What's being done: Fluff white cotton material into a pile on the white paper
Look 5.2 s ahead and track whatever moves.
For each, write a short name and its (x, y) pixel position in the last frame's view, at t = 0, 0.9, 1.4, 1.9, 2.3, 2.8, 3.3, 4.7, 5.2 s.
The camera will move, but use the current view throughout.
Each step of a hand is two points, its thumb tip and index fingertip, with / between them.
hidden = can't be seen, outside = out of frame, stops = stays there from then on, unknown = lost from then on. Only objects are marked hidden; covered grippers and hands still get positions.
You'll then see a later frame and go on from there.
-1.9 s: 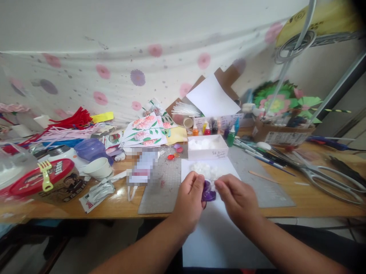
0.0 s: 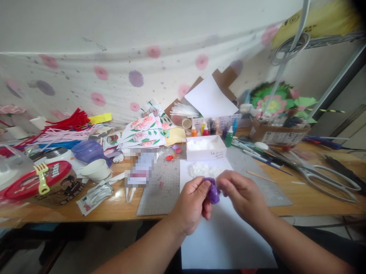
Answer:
purple clay in clear wrap: (212, 191) (206, 190) (201, 188) (198, 195) (191, 197) (189, 205) (186, 195) (200, 185) (185, 191)
left hand: (211, 180)/(211, 194) (203, 178)/(205, 193) (203, 186)/(206, 200) (193, 183)/(197, 200) (185, 181)/(188, 196) (200, 211)/(196, 211) (192, 200)/(193, 184) (198, 181)/(199, 188) (182, 184)/(181, 194)
right hand: (220, 181)/(221, 193) (210, 192)/(215, 195) (203, 197)/(204, 207) (198, 203)/(200, 212) (202, 196)/(205, 203) (211, 217)/(204, 224) (210, 202)/(204, 188) (216, 188)/(210, 185) (202, 236)/(198, 196)

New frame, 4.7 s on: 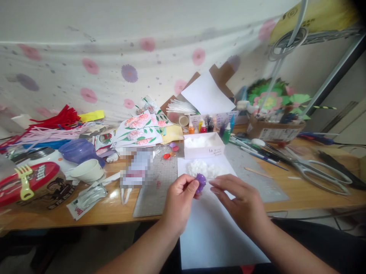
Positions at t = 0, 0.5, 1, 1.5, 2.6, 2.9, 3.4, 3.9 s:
purple clay in clear wrap: (200, 183) (184, 190) (183, 189) hidden (173, 178) stops
thin wooden stick: (257, 172) (257, 172) (257, 172) (249, 169) (236, 157) (231, 159) (233, 158) (236, 159)
left hand: (197, 179)/(198, 186) (180, 183)/(180, 193) (179, 181)/(178, 192) (178, 165)/(188, 160) (194, 141)/(193, 138) (195, 144)/(195, 140) (199, 139)/(197, 139) (203, 134)/(199, 136)
right hand: (216, 186)/(210, 183) (202, 235)/(197, 194) (202, 219)/(199, 191) (259, 171)/(255, 172) (239, 152)/(243, 156) (234, 155)/(238, 158) (237, 155)/(241, 159) (240, 156)/(243, 159)

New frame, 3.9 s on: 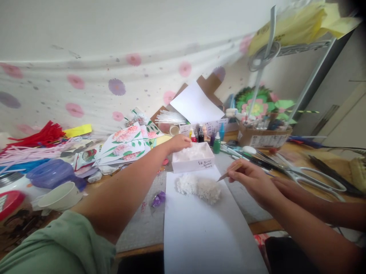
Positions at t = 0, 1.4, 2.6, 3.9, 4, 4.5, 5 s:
thin wooden stick: (223, 177) (224, 175) (213, 185) (212, 185) (212, 185) (209, 188) (202, 190)
small white cotton piece: hidden hidden (198, 183) (206, 196) (202, 197) (203, 190) (206, 189)
left hand: (192, 146)/(187, 149) (198, 144)/(195, 144) (198, 179)/(197, 179) (203, 192)/(202, 191) (202, 193)/(202, 194) (201, 190)/(204, 191) (202, 190)/(203, 190)
right hand: (228, 172)/(232, 175) (230, 168)/(233, 173) (221, 181)/(221, 186) (221, 181)/(220, 185) (221, 181)/(221, 185) (218, 184)/(217, 187) (210, 190)/(209, 193)

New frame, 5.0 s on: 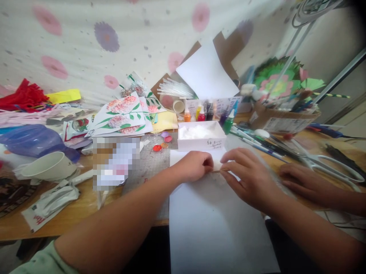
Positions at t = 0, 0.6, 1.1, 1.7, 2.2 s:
thin wooden stick: (217, 171) hidden hidden (260, 158) hidden
left hand: (210, 170)/(211, 171) (194, 145)/(197, 144) (173, 122)/(175, 126) (188, 177)/(192, 173) (157, 183)/(169, 177)
right hand: (224, 171)/(222, 174) (222, 168)/(221, 175) (294, 150)/(296, 150) (271, 148)/(271, 152) (266, 148)/(265, 144)

